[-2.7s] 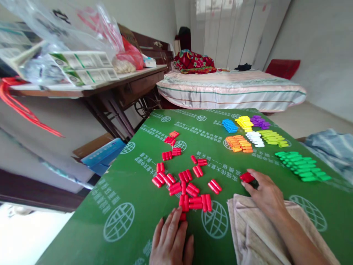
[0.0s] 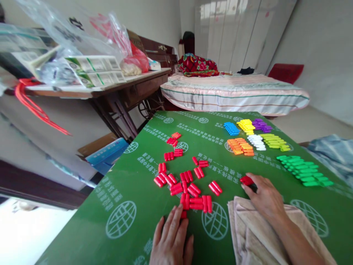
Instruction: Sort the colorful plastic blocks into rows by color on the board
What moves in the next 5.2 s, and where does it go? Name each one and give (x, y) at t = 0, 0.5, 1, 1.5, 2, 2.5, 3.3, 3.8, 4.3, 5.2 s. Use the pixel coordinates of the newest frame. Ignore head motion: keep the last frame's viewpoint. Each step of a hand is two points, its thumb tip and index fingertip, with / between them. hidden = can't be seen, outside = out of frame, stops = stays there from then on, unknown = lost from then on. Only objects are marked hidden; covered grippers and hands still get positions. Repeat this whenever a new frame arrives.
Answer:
red ridged plastic block: (247, 180) (247, 181) (246, 180) (246, 180) (246, 181) (246, 181) (246, 180) (246, 180) (245, 180) (266, 170)
right hand: (244, 183)/(246, 175) (246, 184)/(247, 176) (245, 184)/(246, 176) (245, 184)/(246, 175) (245, 183)/(246, 175) (245, 183)/(246, 175) (245, 183)/(245, 174) (245, 183)/(245, 175) (244, 183)/(245, 175) (263, 171)/(266, 163)

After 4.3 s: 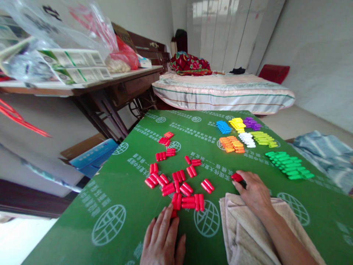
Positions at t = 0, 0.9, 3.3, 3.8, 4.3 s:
red ridged plastic block: (237, 177) (256, 167) (255, 161) stops
right hand: (236, 180)/(236, 172) (253, 168)/(255, 161) (253, 163)/(255, 157) (253, 164)/(256, 158) (254, 163)/(258, 158)

